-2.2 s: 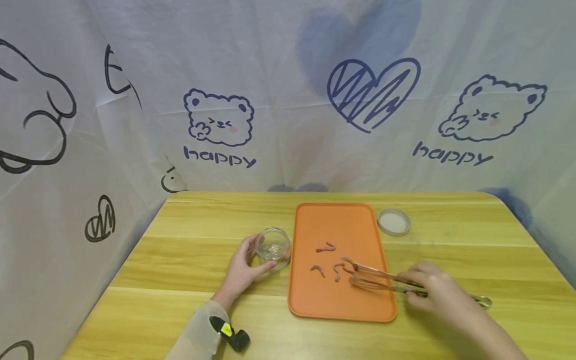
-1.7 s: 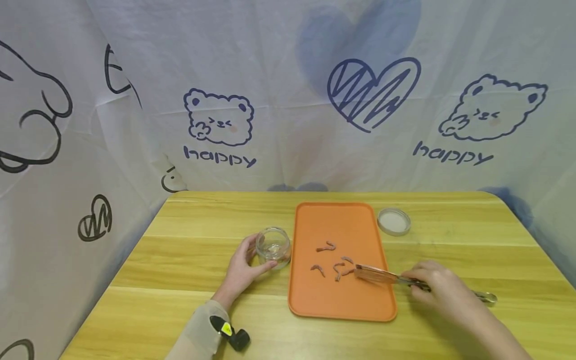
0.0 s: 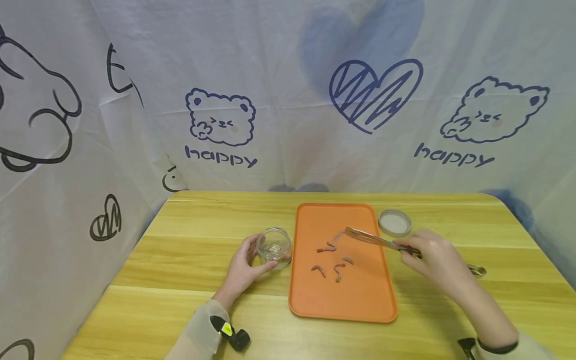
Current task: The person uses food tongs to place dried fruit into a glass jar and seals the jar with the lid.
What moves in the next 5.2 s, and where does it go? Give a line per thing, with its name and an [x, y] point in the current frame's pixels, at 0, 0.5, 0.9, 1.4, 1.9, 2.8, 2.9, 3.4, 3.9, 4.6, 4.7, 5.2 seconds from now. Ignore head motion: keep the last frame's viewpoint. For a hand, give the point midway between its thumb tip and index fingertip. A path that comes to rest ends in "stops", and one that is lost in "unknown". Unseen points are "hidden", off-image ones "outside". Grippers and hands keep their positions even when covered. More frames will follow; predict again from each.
metal food tongs: [403, 248] [378, 237] [358, 234] [339, 231] [328, 235] [324, 240] [324, 240] [334, 244] [353, 248] [393, 260] [397, 263] [400, 267]
dried fruit strip: [337, 236] [317, 227] [299, 228] [281, 227] [272, 235] [271, 244] stops
right hand: [388, 245] [366, 234] [350, 231] [332, 229] [320, 233] [315, 239] [317, 239] [326, 241] [343, 246] [378, 255] [382, 256] [384, 263]

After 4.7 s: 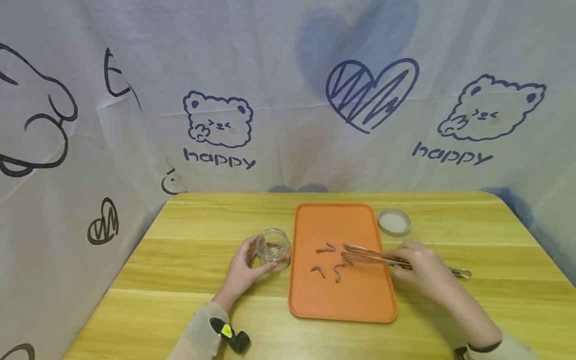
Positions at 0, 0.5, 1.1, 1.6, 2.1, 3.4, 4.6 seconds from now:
metal food tongs: [396, 262] [399, 266] [401, 262] [399, 256] [382, 243] [327, 234] [318, 239]
dried fruit strip: [347, 261] [346, 260] [345, 256] [343, 248] [328, 235] [276, 234] [269, 242]
right hand: [381, 256] [383, 262] [384, 258] [384, 251] [371, 240] [320, 233] [310, 240]

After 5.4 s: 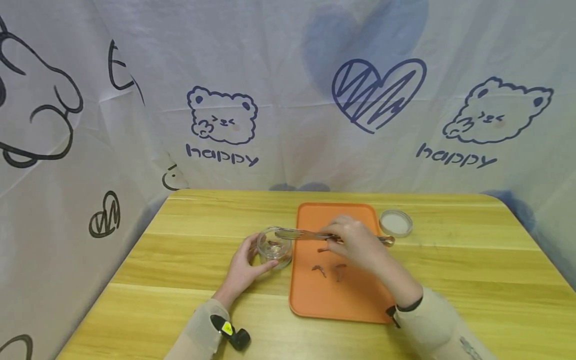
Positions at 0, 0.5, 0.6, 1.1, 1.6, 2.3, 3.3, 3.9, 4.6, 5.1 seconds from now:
metal food tongs: [326, 236] [356, 239] [360, 241] [382, 249] [392, 257] [393, 259] [395, 260] [392, 251] [371, 235] [341, 228]
dried fruit strip: [338, 272] [338, 272] [338, 272] [338, 272] [338, 272] [338, 272] [337, 267] [332, 255] [311, 236] [282, 231]
right hand: [319, 236] [347, 236] [351, 238] [370, 246] [379, 254] [381, 255] [383, 255] [381, 248] [361, 232] [334, 225]

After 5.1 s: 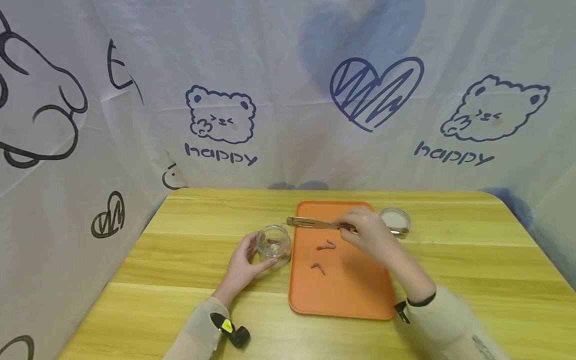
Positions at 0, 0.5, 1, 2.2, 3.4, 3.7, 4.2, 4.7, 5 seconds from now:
metal food tongs: [339, 226] [324, 231] [325, 236] [369, 240] [373, 273] [371, 273] [371, 274] [373, 271] [372, 263]
dried fruit strip: [281, 229] [270, 236] hidden hidden hidden hidden hidden hidden hidden
right hand: [333, 224] [319, 229] [318, 234] [362, 237] [365, 272] [363, 272] [363, 273] [364, 270] [363, 263]

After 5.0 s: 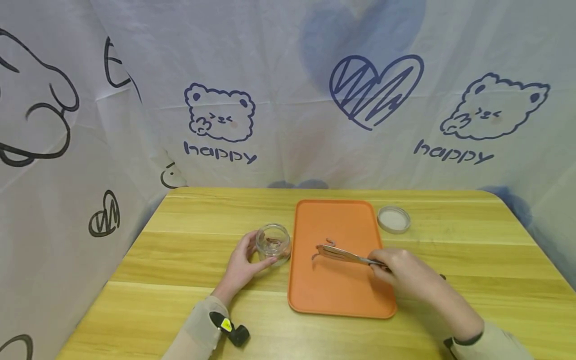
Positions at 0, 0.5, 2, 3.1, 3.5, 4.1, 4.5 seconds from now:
metal food tongs: [372, 262] [370, 248] [324, 240] [332, 235] [352, 233] [377, 245] [377, 251]
dried fruit strip: [315, 255] [312, 238] [272, 236] hidden hidden hidden hidden
right hand: [363, 261] [360, 247] [318, 241] [327, 235] [346, 232] [368, 243] [368, 250]

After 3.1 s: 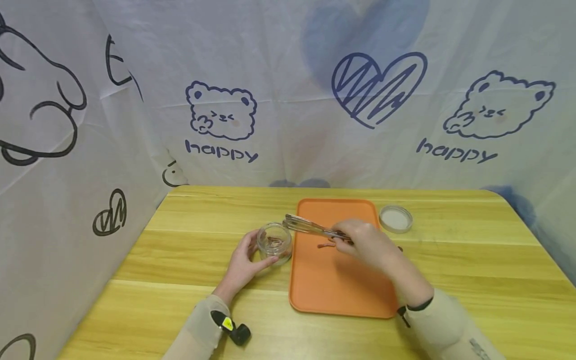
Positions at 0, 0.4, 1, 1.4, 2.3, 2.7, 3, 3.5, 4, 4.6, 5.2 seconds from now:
metal food tongs: [334, 234] [354, 232] [379, 244] [379, 251] [376, 253] [374, 252] [375, 252] [376, 246] [370, 239] [336, 231] [323, 235]
dried fruit strip: [327, 245] [327, 245] [327, 245] [327, 245] [325, 243] [326, 240] [326, 240] [326, 232] [319, 227] [283, 221] [272, 230]
right hand: [329, 234] [348, 232] [370, 243] [369, 249] [367, 251] [365, 251] [366, 251] [366, 246] [361, 240] [331, 231] [318, 235]

